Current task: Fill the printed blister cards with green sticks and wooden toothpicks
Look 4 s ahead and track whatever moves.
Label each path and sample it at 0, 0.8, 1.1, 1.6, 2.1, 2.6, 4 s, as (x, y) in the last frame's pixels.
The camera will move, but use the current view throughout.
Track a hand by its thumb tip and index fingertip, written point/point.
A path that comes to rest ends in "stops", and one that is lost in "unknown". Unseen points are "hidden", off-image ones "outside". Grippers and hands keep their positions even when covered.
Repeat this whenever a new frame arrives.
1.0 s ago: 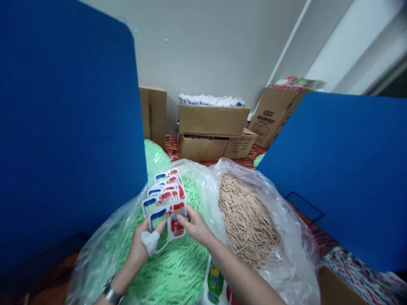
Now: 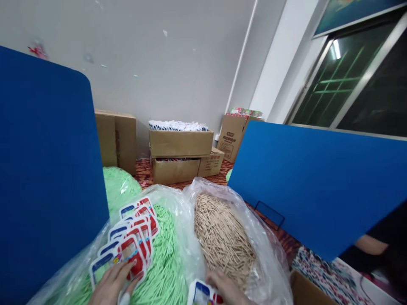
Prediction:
printed cola and lime pouch: (207, 296) (206, 295) (198, 297) (199, 261) (203, 286) (194, 287) (191, 291)
right hand: outside/(207, 288) (205, 278)/(206, 288) (196, 270)/(195, 271) (198, 269)/(199, 276) (193, 292)/(195, 300) (232, 262)/(224, 256) (223, 268)/(222, 262)

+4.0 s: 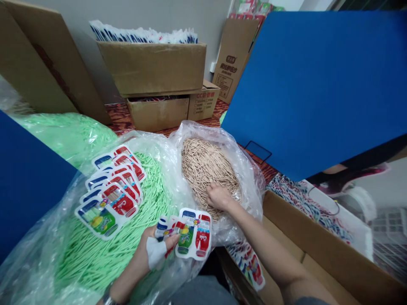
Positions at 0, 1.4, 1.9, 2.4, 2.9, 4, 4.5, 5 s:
printed cola and lime pouch: (168, 231) (192, 190) (195, 189) (181, 208) (175, 213) (127, 203) (121, 206) hidden
small bunch of tan sticks: (212, 187) (216, 192) (208, 192) (213, 170) (189, 189) hidden hidden hidden
left hand: (179, 236)/(177, 234) (202, 188)/(201, 182) (206, 190)/(206, 188) (188, 213)/(185, 215) (182, 216)/(177, 221) (129, 216)/(118, 225) (126, 216)/(112, 226) unknown
right hand: (208, 197)/(208, 192) (213, 192)/(213, 197) (208, 191)/(207, 194) (212, 168)/(208, 169) (187, 189)/(181, 186) (146, 214)/(140, 205) (148, 231)/(152, 229) (151, 224)/(153, 225)

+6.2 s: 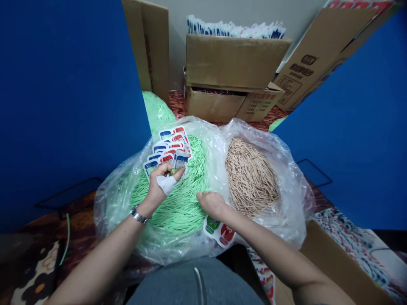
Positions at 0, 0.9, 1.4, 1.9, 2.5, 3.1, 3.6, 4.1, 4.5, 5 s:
printed cola and lime pouch: (179, 164) (174, 167) (190, 177) (191, 186) (190, 181) (164, 178) (170, 180) (164, 173) (168, 168) (169, 162)
small bunch of green sticks: (199, 196) (197, 186) (232, 150) (214, 161) (197, 173) hidden hidden hidden hidden hidden
left hand: (182, 171)/(172, 177) (178, 172)/(169, 179) (190, 190)/(182, 193) (193, 192)/(188, 194) (189, 190)/(187, 191) (162, 181)/(158, 175) (169, 185)/(164, 183) (157, 177)/(144, 163) (160, 169)/(148, 152) (161, 162)/(149, 149)
right hand: (203, 199)/(202, 200) (193, 183)/(193, 188) (227, 154)/(218, 154) (208, 165)/(198, 168) (202, 169)/(197, 153) (171, 166)/(171, 165) (177, 169)/(176, 170) (166, 155)/(166, 155) (175, 153)/(178, 144) (178, 139)/(179, 139)

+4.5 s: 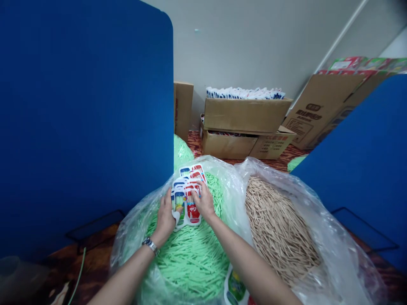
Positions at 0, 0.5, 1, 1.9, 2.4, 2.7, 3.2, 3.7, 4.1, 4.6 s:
printed cola and lime pouch: (187, 206) (188, 199) (192, 193) hidden hidden hidden hidden hidden hidden hidden
stack of filled printed pouches: (189, 191) (189, 190) (192, 188) (194, 205) (255, 230) (265, 269) (270, 286) (271, 279) (262, 279) (320, 299)
left hand: (180, 206)/(171, 187) (181, 199)/(171, 184) (186, 189)/(176, 178) (188, 214)/(181, 192) (240, 242)/(228, 215) (252, 282)/(240, 233) (244, 292)/(243, 250) (251, 284)/(251, 258) (243, 283)/(245, 252) outside/(298, 287)
right hand: (194, 190)/(197, 181) (197, 176)/(198, 175) (202, 170)/(202, 170) (206, 225)/(209, 193) (256, 246)/(262, 209) (269, 288)/(274, 249) outside/(282, 274) (272, 290)/(287, 259) (261, 294)/(283, 255) outside/(341, 264)

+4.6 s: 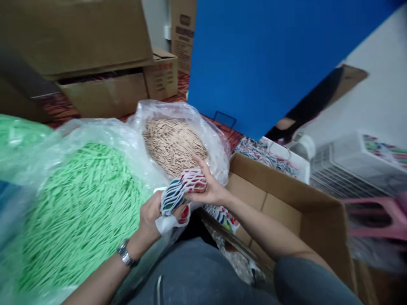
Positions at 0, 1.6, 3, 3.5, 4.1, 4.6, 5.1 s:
stack of filled printed pouches: (183, 190) (238, 220) (230, 220) stops
printed cola and lime pouch: (182, 215) (182, 215) (182, 215) (182, 215) (169, 207) (167, 205) (166, 203)
left hand: (182, 205)/(178, 191) (236, 235)/(235, 235) (220, 261)/(218, 259) outside (173, 237)/(175, 224) (180, 238)/(175, 217) (177, 234)/(173, 214)
right hand: (188, 201)/(195, 156) (237, 222)/(235, 211) (222, 204)/(220, 200) (165, 202)/(164, 195) (170, 195)/(176, 189) (166, 185)/(168, 186) (164, 186)/(165, 187)

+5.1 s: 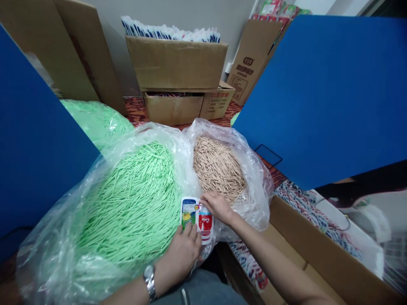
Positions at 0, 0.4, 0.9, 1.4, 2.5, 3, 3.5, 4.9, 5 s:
printed cola and lime pouch: (196, 219) (198, 214) (185, 215) (186, 215) (181, 215) (186, 215) (188, 211) (191, 198) (190, 198)
small bunch of tan sticks: hidden hidden hidden hidden hidden (215, 160) (222, 167) (213, 177) (213, 177)
left hand: (204, 258)/(202, 234) (194, 226)/(185, 199) (189, 210)/(167, 186) (192, 217)/(188, 206) (192, 219)/(191, 214) (198, 223)/(195, 221) (201, 216)/(201, 214) (192, 203)/(185, 209) (191, 203)/(186, 209)
right hand: (201, 201)/(201, 203) (204, 198)/(204, 200) (194, 205)/(195, 200) (192, 208)/(191, 208) (215, 155)/(217, 153) (215, 156)/(214, 156) (221, 156)/(218, 162) (212, 174)/(208, 174) (212, 174)/(207, 174)

